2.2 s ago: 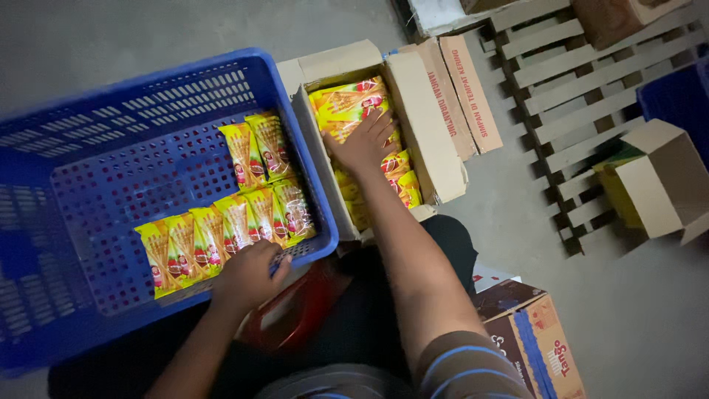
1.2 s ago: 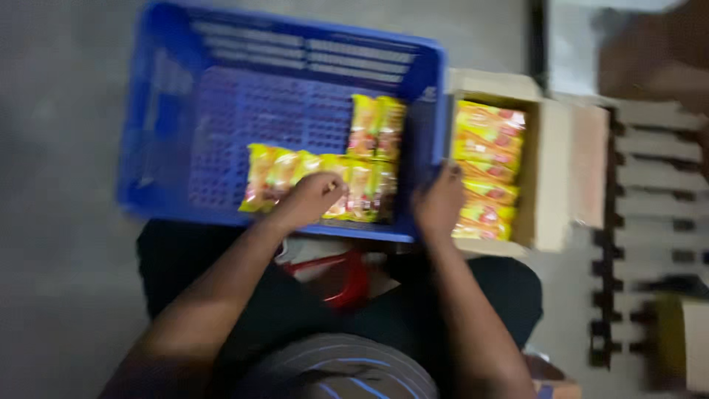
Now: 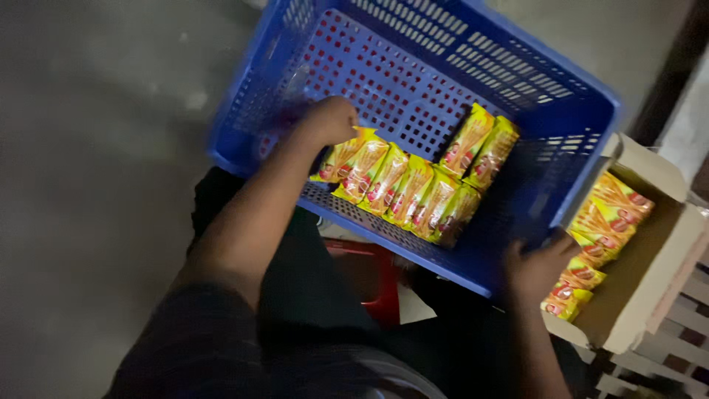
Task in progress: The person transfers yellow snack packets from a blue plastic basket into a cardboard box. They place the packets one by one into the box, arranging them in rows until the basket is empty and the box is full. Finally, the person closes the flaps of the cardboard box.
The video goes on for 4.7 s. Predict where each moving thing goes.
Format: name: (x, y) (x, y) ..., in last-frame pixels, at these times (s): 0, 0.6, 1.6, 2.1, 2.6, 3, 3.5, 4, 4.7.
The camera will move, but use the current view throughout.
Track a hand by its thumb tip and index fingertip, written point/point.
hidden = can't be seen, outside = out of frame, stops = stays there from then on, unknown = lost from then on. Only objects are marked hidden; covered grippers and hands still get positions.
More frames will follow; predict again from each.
yellow snack packet: (339, 157) (488, 231) (636, 300) (573, 246) (585, 247) (582, 243) (592, 249) stops
left hand: (356, 134)/(352, 131) (434, 200)/(433, 196) (456, 291)/(453, 270) (453, 291)/(451, 272) (451, 288)/(449, 268) (456, 292)/(451, 270) (448, 248)/(450, 246) (399, 162)/(391, 154) (373, 140)/(367, 124)
right hand: (523, 244)/(554, 232) (548, 263)/(558, 254) (626, 297)/(635, 290) (573, 244)/(570, 236) (542, 231)/(597, 256) (544, 229)/(598, 249) (496, 250)/(519, 235) (490, 253)/(503, 243) (497, 254)/(513, 248)

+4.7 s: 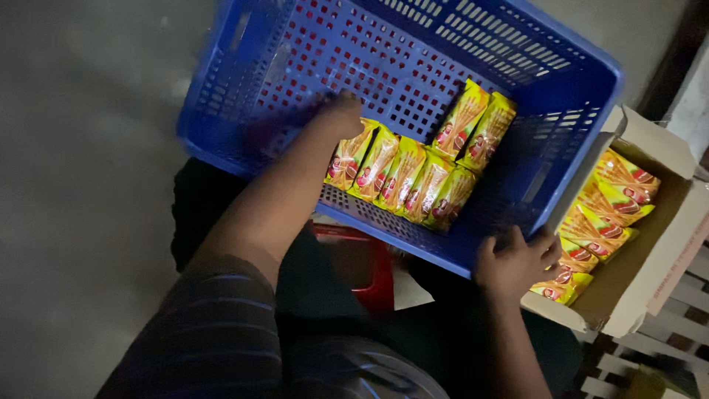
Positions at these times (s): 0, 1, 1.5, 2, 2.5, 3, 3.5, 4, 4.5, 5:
yellow snack packet: (349, 155) (443, 230) (500, 299) (591, 285) (575, 264) (564, 259) (583, 264) stops
left hand: (363, 126)/(356, 110) (406, 205)/(402, 188) (469, 277)/(471, 262) (432, 238)/(431, 230) (440, 248)/(439, 246) (441, 250)/(441, 247) (440, 245)/(437, 243) (419, 211)/(414, 214) (428, 116)/(429, 111) (386, 144)/(381, 135)
right hand: (490, 244)/(507, 236) (488, 262)/(497, 247) (516, 309)/(519, 293) (594, 287)/(593, 272) (564, 261)/(596, 258) (528, 241)/(592, 262) (544, 251)/(580, 251) (458, 244)/(460, 234) (456, 253)/(455, 252) (455, 260)/(453, 250)

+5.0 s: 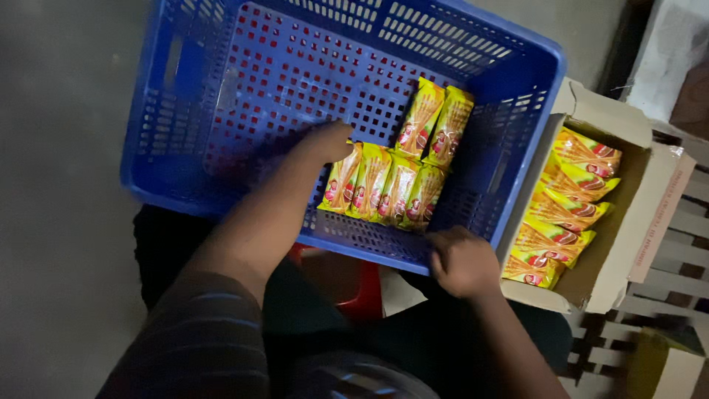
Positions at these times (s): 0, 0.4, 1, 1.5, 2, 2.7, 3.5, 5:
yellow snack packet: (340, 177) (342, 171) (411, 219) (479, 311) (550, 289) (547, 290) (533, 272) (554, 284)
left hand: (352, 146)/(347, 138) (352, 132)/(342, 136) (351, 186)/(359, 202) (456, 286)/(442, 301) (389, 233)/(383, 227) (395, 239)/(388, 232) (396, 242)/(390, 234) (372, 151)/(359, 149)
right hand: (430, 254)/(428, 244) (433, 254)/(428, 237) (477, 249)/(474, 228) (483, 297)/(482, 275) (552, 290)/(540, 265) (527, 278)/(574, 280) (502, 254)/(555, 264) (429, 247)/(430, 247)

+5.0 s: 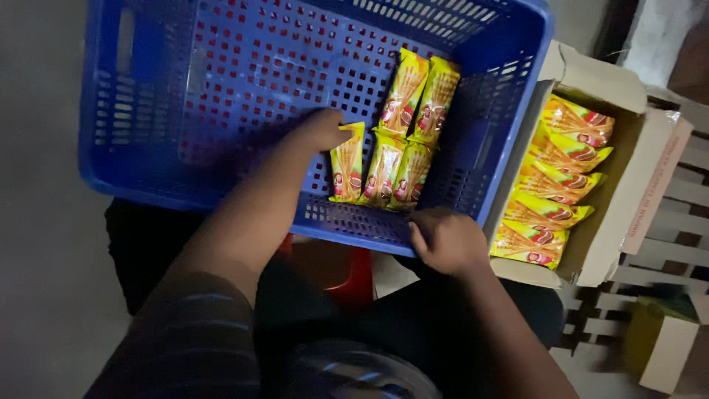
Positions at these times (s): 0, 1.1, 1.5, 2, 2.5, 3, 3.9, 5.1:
yellow snack packet: (347, 163) (408, 246) (485, 243) (609, 131) (554, 121) (564, 122) (570, 122) (583, 124)
left hand: (353, 131)/(341, 130) (379, 224)/(372, 216) (428, 249)/(416, 230) (403, 235)/(393, 228) (401, 231)/(384, 232) (401, 230)/(385, 233) (401, 228)/(387, 229) (389, 152)/(388, 152)
right hand: (409, 226)/(411, 226) (463, 262)/(479, 229) (526, 245)/(525, 235) (624, 138)/(630, 125) (562, 133)/(572, 115) (540, 103)/(620, 119) (566, 119)/(603, 120) (461, 202)/(500, 181)

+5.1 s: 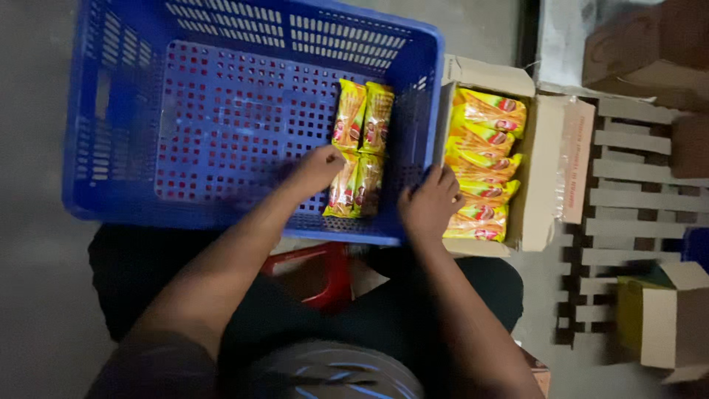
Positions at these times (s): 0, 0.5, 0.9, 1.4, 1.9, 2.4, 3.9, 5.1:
yellow snack packet: (349, 114) (350, 120) (344, 125) (360, 168) (409, 219) (492, 229) (484, 140) (482, 143)
left hand: (343, 163)/(343, 164) (353, 140)/(339, 132) (342, 142)/(336, 137) (348, 192)/(344, 175) (393, 244)/(391, 226) (373, 224)/(374, 214) (388, 236)/(379, 234) (390, 236)/(376, 234)
right hand: (408, 192)/(435, 168) (407, 197)/(434, 173) (405, 195)/(432, 172) (403, 186)/(436, 159) (411, 221)/(414, 207) (498, 238)/(505, 218) (483, 149)/(474, 139) (455, 147)/(512, 125)

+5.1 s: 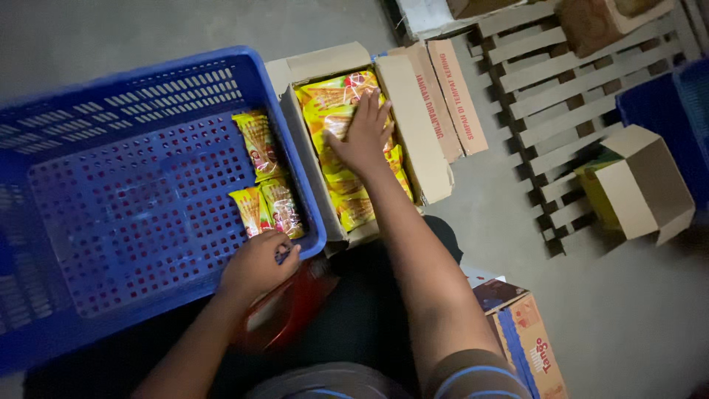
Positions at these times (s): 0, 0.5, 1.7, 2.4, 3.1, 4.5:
yellow snack packet: (250, 211) (250, 211) (270, 218) (229, 240) (278, 251) (350, 149)
left hand: (298, 250)/(288, 254) (283, 240)/(285, 247) (258, 198)/(248, 187) (218, 240)/(213, 232) (262, 253)/(260, 247) (260, 257)/(259, 256)
right hand: (326, 139)/(364, 95) (302, 187)/(314, 167) (311, 198)/(312, 163) (306, 201)/(310, 167) (294, 253)/(296, 235) (355, 142)/(362, 134)

